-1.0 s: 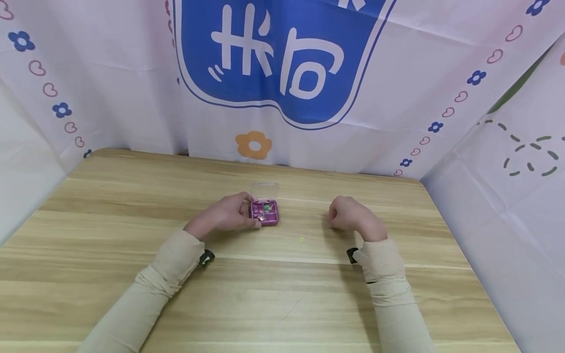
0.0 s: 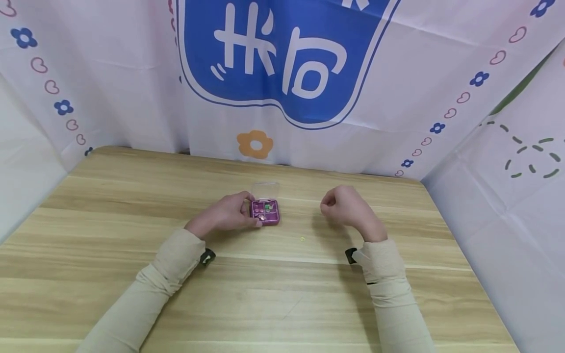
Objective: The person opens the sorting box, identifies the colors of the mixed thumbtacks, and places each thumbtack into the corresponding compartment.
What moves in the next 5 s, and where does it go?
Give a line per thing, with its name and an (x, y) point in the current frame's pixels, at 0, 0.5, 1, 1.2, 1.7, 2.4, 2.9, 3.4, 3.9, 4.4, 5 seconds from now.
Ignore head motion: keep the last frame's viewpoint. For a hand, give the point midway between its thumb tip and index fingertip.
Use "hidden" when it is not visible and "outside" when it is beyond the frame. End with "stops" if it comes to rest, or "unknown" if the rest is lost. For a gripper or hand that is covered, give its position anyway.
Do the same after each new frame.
gold thumbtack: (321, 211) (315, 207) (302, 208) (296, 209) (283, 210) (271, 215) stops
right hand: (315, 208) (307, 204) (296, 204) (289, 206) (276, 210) (265, 215) (264, 213) (264, 214) (269, 216) (291, 220) (297, 238)

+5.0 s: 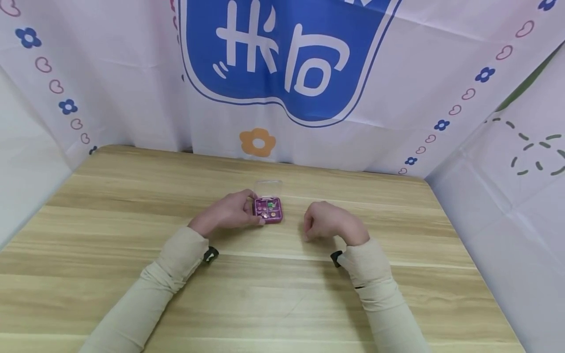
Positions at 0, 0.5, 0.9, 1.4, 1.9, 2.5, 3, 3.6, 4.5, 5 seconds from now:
gold thumbtack: (305, 237) (304, 232) (302, 226) (295, 219) (291, 212) (280, 209) (273, 209) (273, 211) (273, 209) hidden
right hand: (299, 236) (299, 229) (296, 221) (289, 219) (285, 211) (271, 210) (267, 210) (266, 210) (277, 201) (271, 186)

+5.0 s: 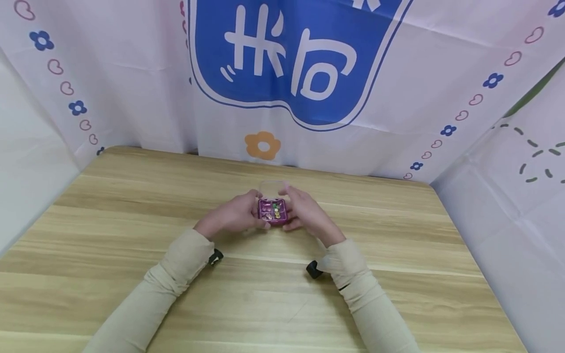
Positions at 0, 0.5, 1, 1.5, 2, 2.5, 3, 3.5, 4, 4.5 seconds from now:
purple sorting box with clear lid: (273, 211) (280, 213) (281, 212) (281, 208) (279, 207) (279, 199) (279, 204) (281, 204) (283, 203) hidden
left hand: (258, 210) (266, 212) (266, 211) (266, 207) (265, 206) (261, 198) (262, 204) stops
right hand: (275, 188) (281, 188) (281, 189) (280, 191) (277, 199) (278, 195) (278, 199) (278, 199) (274, 203) unknown

